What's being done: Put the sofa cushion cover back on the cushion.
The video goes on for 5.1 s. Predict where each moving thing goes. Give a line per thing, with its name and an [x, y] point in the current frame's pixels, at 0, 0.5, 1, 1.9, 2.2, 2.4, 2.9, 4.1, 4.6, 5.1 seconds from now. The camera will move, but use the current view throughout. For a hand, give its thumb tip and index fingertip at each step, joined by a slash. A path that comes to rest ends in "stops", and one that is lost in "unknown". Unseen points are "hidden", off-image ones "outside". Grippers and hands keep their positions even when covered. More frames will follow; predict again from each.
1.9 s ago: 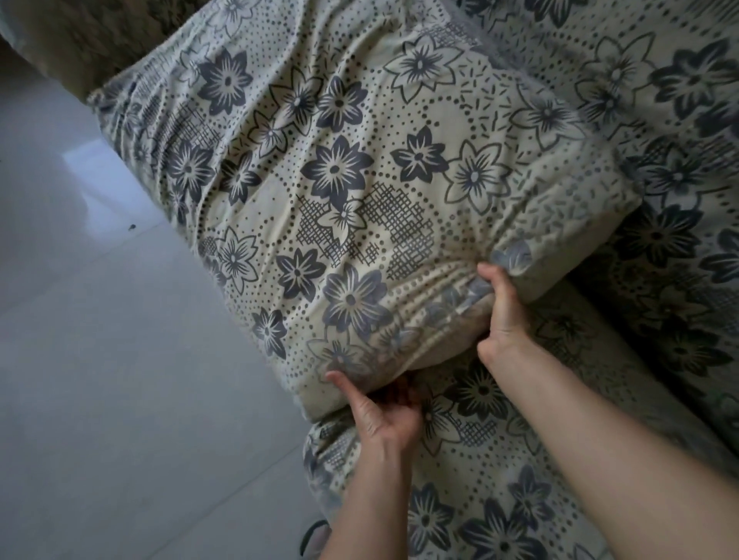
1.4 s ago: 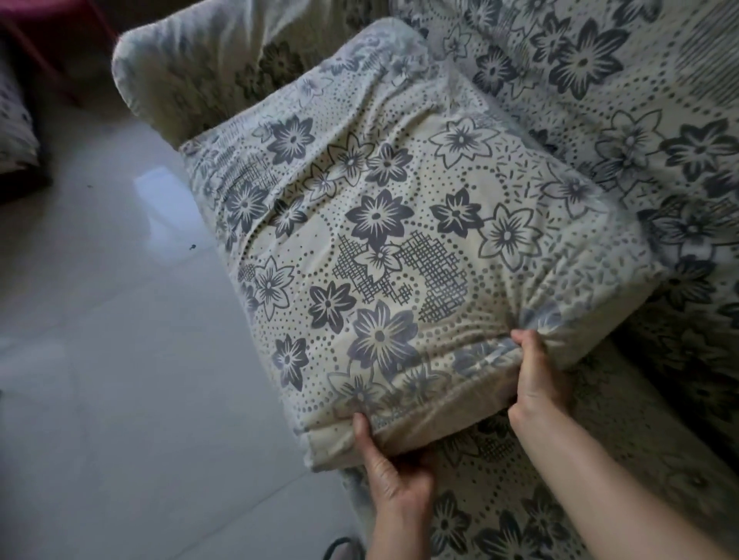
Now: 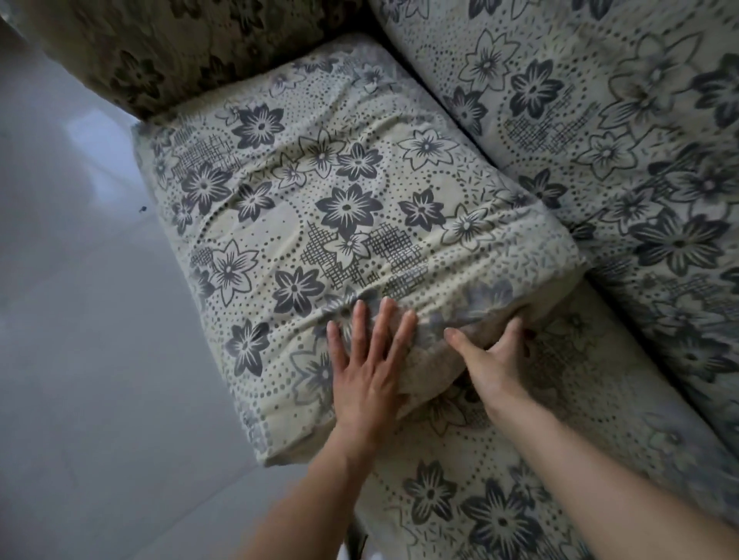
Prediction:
floral sofa seat cushion: [346, 229] [351, 201] [352, 204] [346, 212] [343, 210] [336, 214] stops
floral sofa seat cushion with navy underside: [554, 479] [554, 479] [554, 479] [554, 479] [554, 479] [554, 479] [562, 550] outside outside outside
left hand: [407, 402]/[404, 314] [428, 321]/[451, 267] [354, 370]/[374, 300] [351, 370]/[324, 317] [356, 416]/[322, 356] [372, 424]/[332, 400] [377, 418]/[365, 417] [359, 495]/[349, 458] [423, 422]/[393, 410] [412, 474]/[386, 448]
right hand: [447, 330]/[516, 313] [467, 274]/[512, 265] [381, 324]/[421, 250] [345, 356]/[354, 277] [371, 452]/[390, 396] [382, 489]/[402, 430] [385, 422]/[387, 395] [380, 418]/[387, 396] [451, 429]/[464, 387] [501, 469]/[506, 414]

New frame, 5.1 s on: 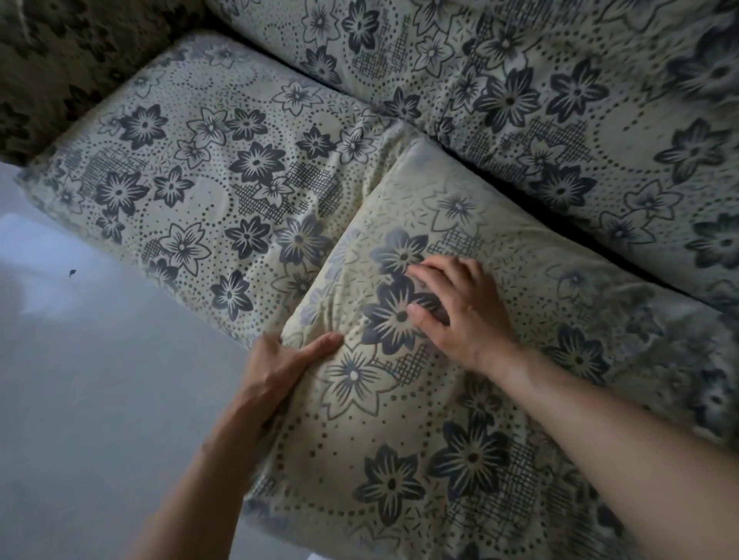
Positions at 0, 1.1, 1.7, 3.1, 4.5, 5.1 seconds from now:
floral sofa seat cushion with navy underside: [508, 387] [475, 393] [441, 365] [417, 339] [462, 351] [509, 361]
left hand: [342, 340]/[325, 341] [428, 521]/[370, 526] [388, 554]/[391, 548] outside outside outside
right hand: [411, 304]/[411, 269] [603, 452]/[642, 415] [715, 442]/[708, 464] [699, 481]/[709, 495] outside outside

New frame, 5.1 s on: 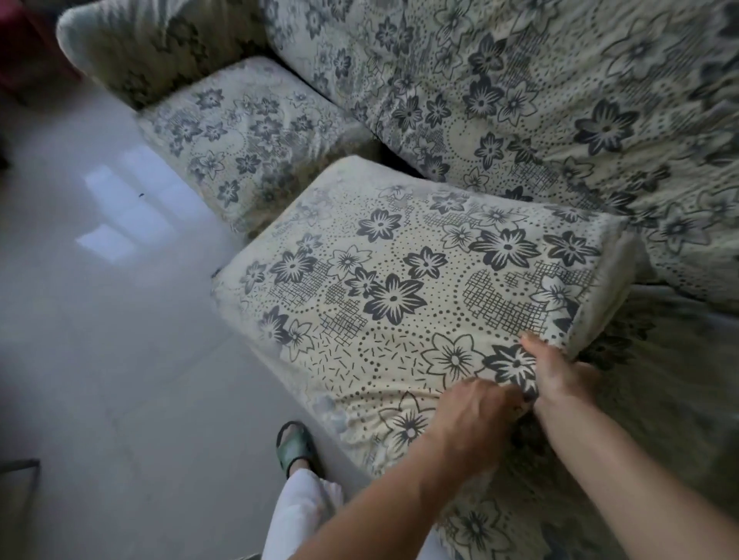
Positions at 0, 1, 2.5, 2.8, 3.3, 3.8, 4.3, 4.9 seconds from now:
floral sofa seat cushion with navy underside: [398, 289] [443, 348] stops
left hand: [508, 400]/[514, 395] [371, 274]/[370, 279] [329, 240]/[315, 233] [309, 242]/[293, 241] [303, 289]/[285, 283] [371, 332]/[350, 314] [401, 339]/[378, 314] [500, 449]/[488, 408]
right hand: [519, 335]/[542, 360] [384, 251]/[394, 239] [352, 227]/[356, 208] [325, 218]/[331, 202] [318, 280]/[319, 262] [378, 319]/[386, 296] [406, 314]/[415, 283] [493, 397]/[505, 373]

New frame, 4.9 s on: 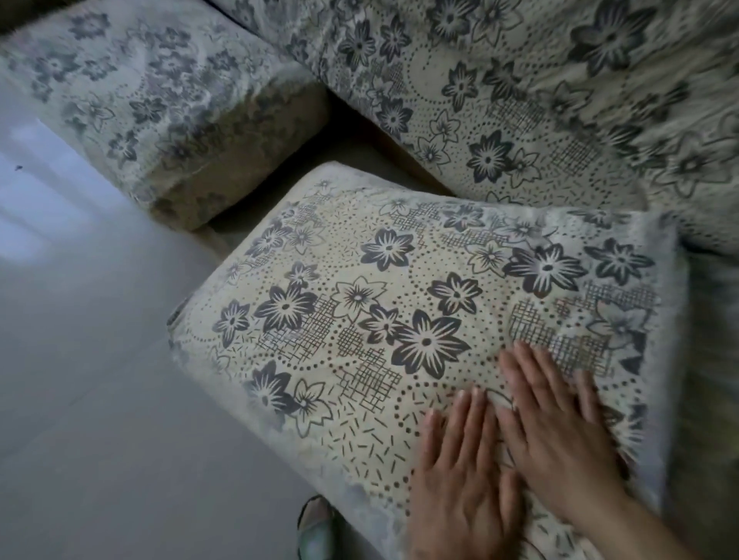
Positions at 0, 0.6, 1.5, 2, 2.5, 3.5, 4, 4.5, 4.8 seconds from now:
left hand: [517, 467]/[492, 408] [543, 277]/[505, 250] [375, 245]/[349, 224] [355, 245]/[336, 224] [314, 190]/[299, 181] [247, 295]/[231, 283] [271, 319]/[253, 298] [375, 391]/[347, 350] [433, 419]/[398, 356]
right hand: [500, 394]/[508, 359] [564, 230]/[569, 206] [424, 233]/[433, 209] [382, 222]/[398, 208] [336, 173]/[352, 162] [254, 305]/[251, 270] [282, 316]/[285, 277] [411, 390]/[408, 334] [464, 407]/[456, 344]

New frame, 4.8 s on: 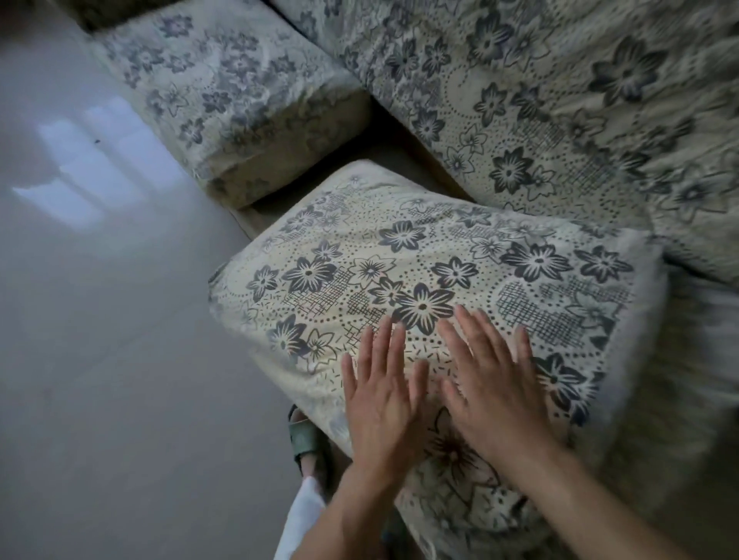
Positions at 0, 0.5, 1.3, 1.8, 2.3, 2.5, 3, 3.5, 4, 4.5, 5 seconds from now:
floral sofa seat cushion with navy underside: [427, 300] [424, 306] [418, 291] [379, 234] [339, 168] [327, 141] [384, 118] [423, 105] [386, 106] [296, 95] [384, 158]
left hand: [419, 365]/[399, 321] [503, 518]/[491, 454] [490, 469]/[488, 478] [382, 207]/[402, 211] outside outside outside outside outside outside outside
right hand: [447, 367]/[448, 317] outside/[503, 484] [526, 463]/[516, 474] [438, 378]/[456, 229] [230, 47]/outside outside outside outside outside outside outside

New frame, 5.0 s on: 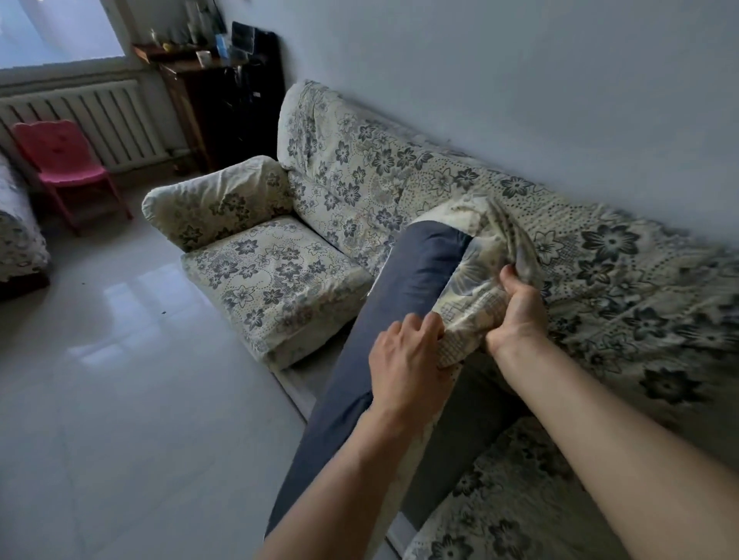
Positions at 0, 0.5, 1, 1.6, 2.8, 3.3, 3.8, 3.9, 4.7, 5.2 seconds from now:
floral sofa seat cushion with navy underside: [398, 358] [448, 413] [465, 440] [472, 448] [489, 431] stops
left hand: [461, 357]/[437, 337] [587, 518]/[583, 479] [615, 526]/[604, 470] [576, 503]/[578, 506] [381, 347]/[362, 343] [381, 400]/[362, 395] [412, 420]/[393, 407] [406, 415]/[388, 398] [481, 507]/[459, 471] outside/[516, 540]
right hand: [489, 261]/[482, 269] [613, 380]/[596, 385] [685, 470]/[660, 479] [554, 452]/[554, 432] [397, 325]/[400, 305] [389, 393]/[388, 379] [412, 416]/[413, 394] [409, 405]/[409, 378] [498, 502]/[493, 460] [540, 536]/[538, 507]

